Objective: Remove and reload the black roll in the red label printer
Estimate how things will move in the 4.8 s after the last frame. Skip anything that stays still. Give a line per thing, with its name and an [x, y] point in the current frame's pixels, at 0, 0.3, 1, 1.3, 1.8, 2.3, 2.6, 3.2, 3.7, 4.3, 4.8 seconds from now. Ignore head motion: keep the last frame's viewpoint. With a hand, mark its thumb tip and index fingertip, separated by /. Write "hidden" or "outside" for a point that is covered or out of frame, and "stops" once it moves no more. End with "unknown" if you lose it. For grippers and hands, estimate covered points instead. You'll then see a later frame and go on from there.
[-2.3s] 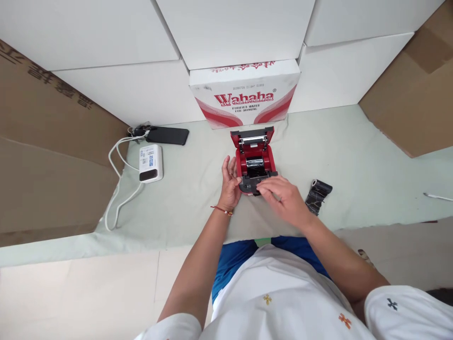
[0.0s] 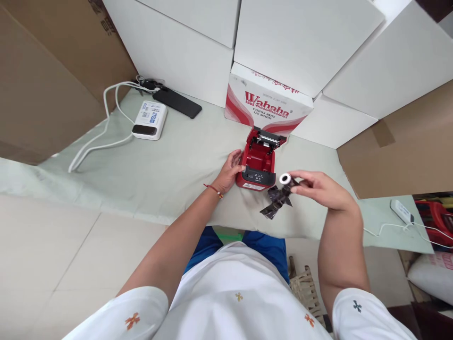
red label printer with black lid: [260, 161] [260, 161] [260, 161] [260, 161] [260, 165] [258, 167] [258, 170] [258, 164] [259, 165] [259, 161] [259, 161]
black roll with loose strip: [283, 188] [258, 165] stops
left hand: [245, 167]/[242, 150] [245, 167]/[242, 150] [245, 167]/[243, 150] [246, 144]/[244, 131] [264, 147]/[257, 157] [274, 151]/[275, 142] [275, 151]/[276, 141] [244, 166]/[238, 141] [246, 168]/[235, 142] [245, 167]/[240, 153] [244, 167]/[243, 158]
right hand: [291, 188]/[282, 178] [263, 164]/[257, 155] [255, 197]/[249, 179] [254, 203]/[250, 180] [254, 203]/[250, 180] [255, 203]/[251, 180] [255, 204]/[252, 179] [255, 204]/[252, 179] [258, 194]/[251, 184] [261, 164]/[258, 161] [262, 164]/[260, 157]

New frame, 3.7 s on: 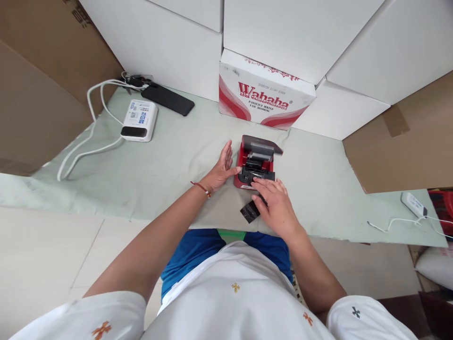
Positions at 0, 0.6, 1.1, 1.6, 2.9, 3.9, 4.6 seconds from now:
black roll with loose strip: [251, 211] [251, 211] [251, 211] [251, 211] [261, 203] [254, 165] [254, 165]
black roll with loose strip: [254, 164] [252, 164] [255, 163] [253, 165] [293, 199] stops
left hand: [243, 168]/[231, 139] [242, 166]/[237, 150] [240, 166]/[240, 156] stops
right hand: [255, 195]/[248, 184] [259, 162]/[257, 159] [261, 162]/[258, 153] [260, 161]/[258, 154] [277, 195]/[276, 188] [260, 158]/[254, 150] [264, 142]/[264, 129]

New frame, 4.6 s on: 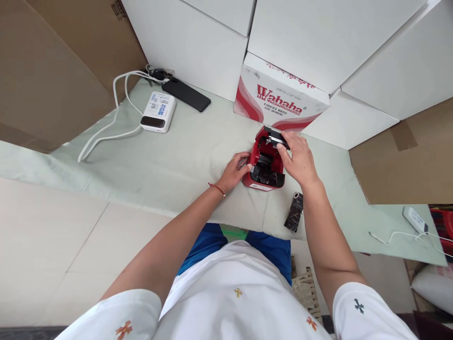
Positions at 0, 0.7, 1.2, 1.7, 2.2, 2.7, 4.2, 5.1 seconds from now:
black roll with loose strip: [265, 165] hidden hidden hidden hidden [264, 165] [276, 206] [276, 206]
black roll with loose strip: [294, 212] [294, 212] [294, 212] [294, 212] [294, 212] [294, 212] [295, 210] [265, 164]
left hand: [251, 164]/[250, 156] [250, 170]/[258, 158] [252, 169]/[256, 158] [252, 168]/[243, 138] [249, 170]/[247, 141] [250, 161]/[246, 144] [249, 157]/[248, 152] [248, 182]/[253, 166]
right hand: [279, 144]/[278, 131] [278, 177]/[262, 165] [276, 186]/[261, 172] [271, 200]/[261, 182] [273, 191]/[260, 184] [272, 163]/[267, 158] [302, 201]/[299, 193] [271, 160]/[265, 152]

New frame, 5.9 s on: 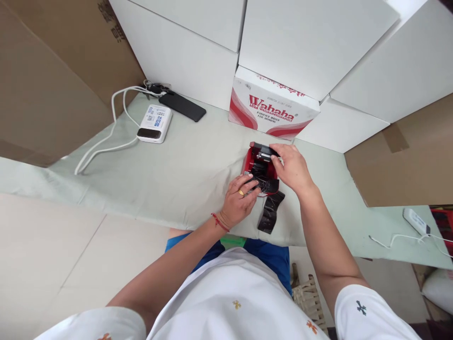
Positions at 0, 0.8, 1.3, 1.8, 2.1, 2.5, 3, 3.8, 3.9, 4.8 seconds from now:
black roll with loose strip: [270, 212] [270, 212] [270, 212] [270, 212] [270, 212] [270, 212] [270, 212] [270, 212] [270, 212] [260, 182]
black roll with loose strip: [260, 171] [260, 171] [260, 171] [260, 171] [257, 171] [257, 171] [257, 174] [290, 212] [290, 211] [278, 211]
left hand: [254, 195]/[263, 192] [243, 173]/[255, 157] [249, 172]/[235, 141] [247, 172]/[242, 148] [222, 146]/[220, 138] [209, 151]/[212, 142] [208, 151]/[211, 143] stops
right hand: [272, 156]/[266, 145] [271, 179]/[258, 169] [264, 206]/[248, 189] [267, 188]/[255, 183] [265, 168]/[261, 164] [265, 170]/[261, 164] [264, 172]/[259, 167] [298, 203]/[295, 197] [291, 199]/[289, 193] [266, 171]/[260, 163]

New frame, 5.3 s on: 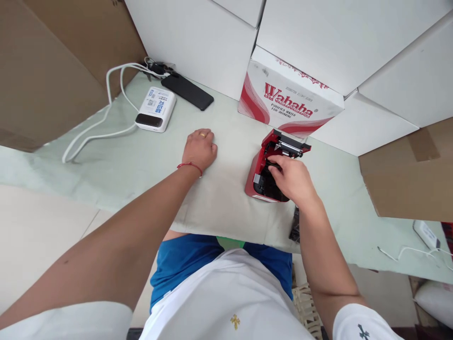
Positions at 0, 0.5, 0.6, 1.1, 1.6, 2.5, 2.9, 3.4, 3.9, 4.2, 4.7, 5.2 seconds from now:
black roll with loose strip: [268, 177] [273, 184] [273, 184] [273, 184] [273, 184] [273, 184] [272, 172] [273, 172] [289, 222] [291, 207] stops
black roll with loose strip: [295, 227] [295, 227] [295, 227] [295, 227] [295, 227] [295, 227] [295, 227] [295, 227] [295, 227] [300, 222] [309, 243] [269, 170]
right hand: [273, 165]/[266, 159] [290, 167]/[284, 155] [291, 176]/[279, 165] [286, 184]/[272, 175] [261, 193]/[254, 183] [264, 194]/[256, 186] [279, 169]/[274, 162] [274, 173]/[276, 166] [293, 208]/[295, 205] [305, 206]/[302, 197] [314, 240]/[302, 229] [278, 169]/[274, 158]

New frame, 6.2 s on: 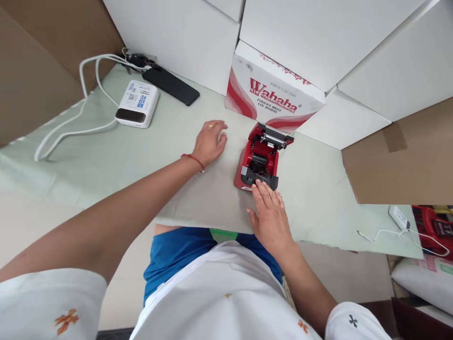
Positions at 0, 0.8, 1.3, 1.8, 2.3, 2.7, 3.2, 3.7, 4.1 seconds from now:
black roll with loose strip: [278, 199] [278, 199] [278, 199] [278, 199] [278, 199] [278, 199] [278, 199] [278, 199] [266, 214]
black roll with loose strip: [259, 163] [259, 163] [259, 163] [259, 163] [259, 163] [257, 169] [259, 166] [289, 207] [296, 191]
left hand: [223, 134]/[228, 128] [266, 163]/[262, 165] [256, 166]/[262, 165] [251, 169]/[243, 135] [248, 168]/[242, 138] [249, 167]/[248, 145] stops
right hand: [252, 208]/[248, 185] [251, 215]/[246, 198] [252, 216]/[247, 209] [253, 215]/[247, 210] [253, 216]/[247, 208] [266, 165]/[262, 159] [262, 166]/[262, 160] [297, 201]/[297, 197] [274, 200]/[271, 191]

